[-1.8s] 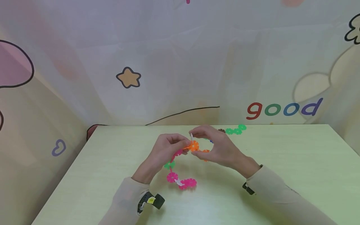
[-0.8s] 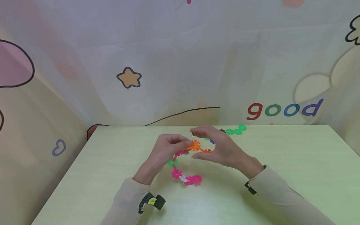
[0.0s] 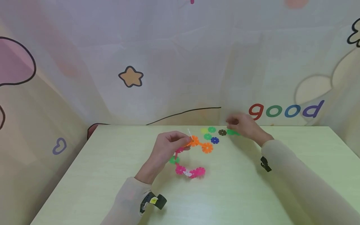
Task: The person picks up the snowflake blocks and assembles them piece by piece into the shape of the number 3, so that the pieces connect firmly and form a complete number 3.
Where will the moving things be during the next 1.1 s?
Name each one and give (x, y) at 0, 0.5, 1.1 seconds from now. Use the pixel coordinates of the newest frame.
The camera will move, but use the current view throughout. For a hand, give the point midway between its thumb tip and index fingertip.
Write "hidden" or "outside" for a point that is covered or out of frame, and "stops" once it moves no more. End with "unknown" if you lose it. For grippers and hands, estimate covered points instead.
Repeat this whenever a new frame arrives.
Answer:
green snowflake block: (231, 132) (230, 131) (217, 123)
right hand: (225, 125) (228, 131) (218, 121)

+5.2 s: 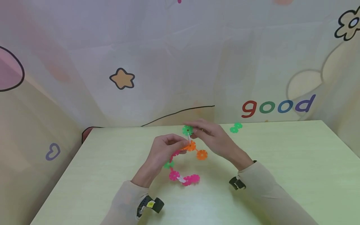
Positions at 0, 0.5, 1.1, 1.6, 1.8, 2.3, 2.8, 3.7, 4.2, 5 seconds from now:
green snowflake block: (187, 130) (183, 126) (182, 130) (179, 130) (179, 130) (179, 131) (179, 129) (183, 132) (184, 134) (185, 136)
green snowflake block: (234, 130) (234, 130) (234, 130) (234, 130) (234, 130) (233, 129) (231, 131) (191, 120) (184, 124) (183, 128)
left hand: (189, 140) (187, 136) (183, 131) (180, 131) (180, 131) (179, 131) (178, 130) (182, 132) stops
right hand: (190, 127) (191, 129) (191, 132) (203, 120) (216, 115) (231, 127) (231, 130) (195, 117) (189, 121) (188, 125)

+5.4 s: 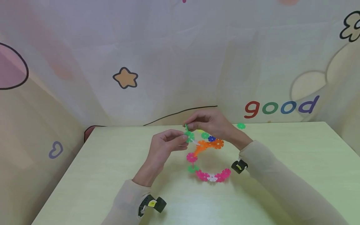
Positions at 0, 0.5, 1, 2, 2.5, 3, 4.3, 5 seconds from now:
multicolored snowflake block assembly: (192, 157) (194, 158) (193, 155) (193, 156) (192, 158) (188, 159) (187, 162) (201, 158)
blue snowflake block: (212, 139) (212, 139) (211, 133) (209, 125) (193, 116) (187, 120) (186, 126) (184, 128)
right hand: (188, 126) (198, 116) (213, 130) (210, 124) (196, 114) (189, 117) (186, 123) (186, 125)

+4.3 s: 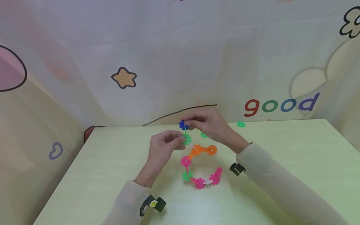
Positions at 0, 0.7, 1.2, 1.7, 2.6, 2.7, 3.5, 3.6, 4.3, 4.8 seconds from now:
multicolored snowflake block assembly: (186, 161) (201, 157) (201, 159) (198, 161) (198, 164) (198, 165) (197, 169) stops
green snowflake block: (187, 139) (191, 139) (190, 142) (188, 142) (189, 144) (188, 145) (189, 148) stops
green snowflake block: (186, 133) (186, 134) (186, 137) (184, 137) (185, 138) (184, 138) (187, 141) stops
blue snowflake block: (184, 125) (182, 128) (182, 131) (180, 130) (181, 131) (182, 131) (184, 133) stops
brown snowflake block: (219, 130) (219, 130) (219, 130) (219, 130) (218, 131) (218, 131) (203, 119) (200, 118) (193, 122) (190, 125)
left hand: (186, 135) (184, 131) (181, 130) (180, 129) (181, 130) (181, 130) (184, 131) stops
right hand: (185, 122) (185, 125) (188, 121) (210, 116) (218, 129) (218, 130) (206, 118) (204, 116) (198, 119) (195, 122)

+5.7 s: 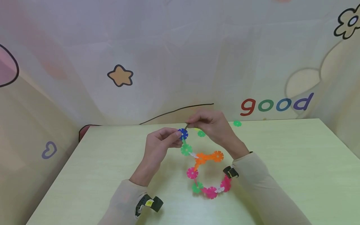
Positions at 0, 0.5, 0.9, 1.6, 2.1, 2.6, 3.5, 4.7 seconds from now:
multicolored snowflake block assembly: (192, 173) (190, 173) (204, 164) stops
green snowflake block: (205, 126) (205, 126) (205, 126) (205, 126) (205, 126) (205, 126) (206, 124) (188, 117)
right hand: (190, 125) (188, 127) (184, 127) (198, 114) (207, 114) (206, 124) (208, 122) (192, 115)

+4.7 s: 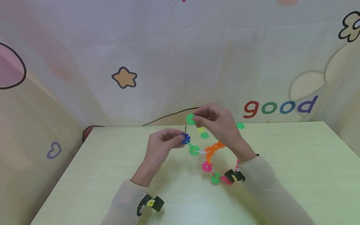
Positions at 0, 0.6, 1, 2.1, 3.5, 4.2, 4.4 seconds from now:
multicolored snowflake block assembly: (207, 167) (207, 168) (206, 169) (211, 164) (214, 163) (212, 168) (213, 168)
blue snowflake block: (186, 139) (186, 139) (186, 139) (188, 139) (185, 145) stops
brown snowflake block: (186, 130) (186, 130) (186, 131) (185, 131) (182, 138) stops
green snowflake block: (191, 119) (187, 121) (186, 124) (184, 124) (181, 132) stops
right hand: (195, 117) (191, 119) (191, 122) (188, 124) (212, 106) (208, 126) (207, 130)

